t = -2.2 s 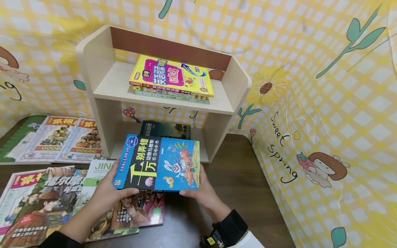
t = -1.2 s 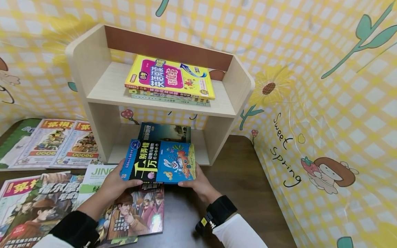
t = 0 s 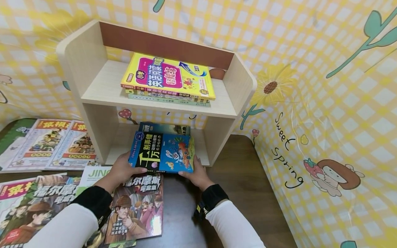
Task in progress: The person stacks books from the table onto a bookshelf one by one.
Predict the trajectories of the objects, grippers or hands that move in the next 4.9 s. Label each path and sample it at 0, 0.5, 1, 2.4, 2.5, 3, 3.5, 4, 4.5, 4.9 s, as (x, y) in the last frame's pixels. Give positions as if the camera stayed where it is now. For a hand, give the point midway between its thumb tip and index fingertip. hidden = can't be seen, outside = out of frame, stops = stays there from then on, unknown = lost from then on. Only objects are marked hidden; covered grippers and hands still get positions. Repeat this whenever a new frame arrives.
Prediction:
blue book with cartoon rabbit cover: (162, 152) (163, 147) (163, 143) (165, 139) stops
left hand: (139, 157) (141, 153) (142, 149) (143, 144) (143, 144) (142, 143) (142, 143) (125, 151) (112, 182) (120, 199)
right hand: (180, 160) (180, 156) (180, 153) (180, 149) (181, 148) (181, 148) (180, 148) (180, 154) (181, 179) (174, 194)

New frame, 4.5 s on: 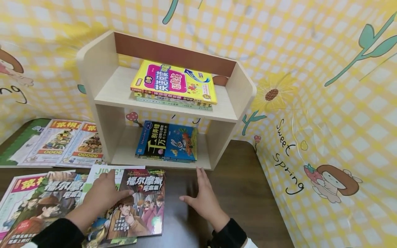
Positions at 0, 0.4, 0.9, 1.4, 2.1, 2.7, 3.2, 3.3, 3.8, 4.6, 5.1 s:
maroon Sherlock Holmes book: (140, 202) (140, 202) (140, 202) (141, 199) (148, 194) (151, 187) (154, 191) (156, 192) (161, 200) (165, 196) (164, 188)
left hand: (118, 180) (124, 197) (125, 200) (123, 197) (129, 193) (130, 188) (135, 188) (134, 188) (128, 186) (134, 186) (132, 180)
right hand: (183, 179) (176, 193) (171, 200) (171, 199) (162, 194) (164, 194) (168, 193) (170, 194) (180, 197) (184, 185) (185, 170)

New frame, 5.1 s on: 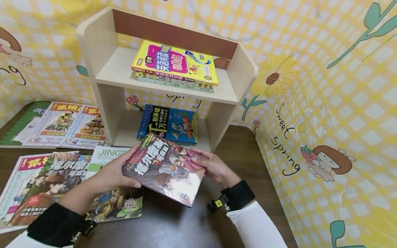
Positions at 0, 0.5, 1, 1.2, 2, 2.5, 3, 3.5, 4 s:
maroon Sherlock Holmes book: (166, 169) (166, 162) (168, 153) (166, 147) (163, 114) (167, 82) (169, 81) (169, 78) (171, 72)
left hand: (136, 161) (136, 158) (135, 154) (132, 151) (126, 118) (130, 85) (134, 79) (139, 75) (139, 67)
right hand: (186, 153) (195, 145) (202, 147) (196, 152) (194, 128) (199, 97) (198, 92) (196, 89) (193, 83)

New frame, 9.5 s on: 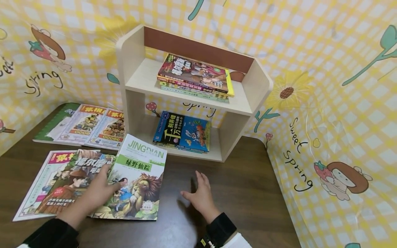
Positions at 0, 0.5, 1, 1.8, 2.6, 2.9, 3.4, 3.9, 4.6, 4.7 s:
white and green JINGDIAN book with lion cover: (132, 178) (162, 172) (163, 170) (171, 173) (172, 190) (174, 190) (174, 187) (172, 179) (174, 157) (174, 156)
left hand: (116, 172) (140, 170) (141, 168) (141, 177) (133, 167) (138, 172) (138, 173) (136, 170) (140, 160) (140, 159)
right hand: (183, 180) (181, 171) (182, 173) (189, 171) (193, 178) (194, 177) (194, 171) (200, 160) (205, 155) (202, 155)

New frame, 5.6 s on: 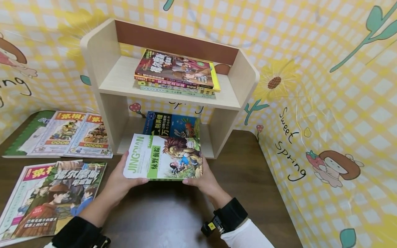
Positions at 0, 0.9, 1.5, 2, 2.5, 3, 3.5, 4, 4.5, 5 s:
white and green JINGDIAN book with lion cover: (164, 157) (168, 153) (168, 147) (169, 141) (170, 136) (170, 133) stops
left hand: (134, 161) (144, 159) (145, 151) (149, 145) (151, 141) (151, 139) (151, 137) stops
right hand: (185, 163) (188, 162) (187, 157) (186, 151) (186, 146) unknown

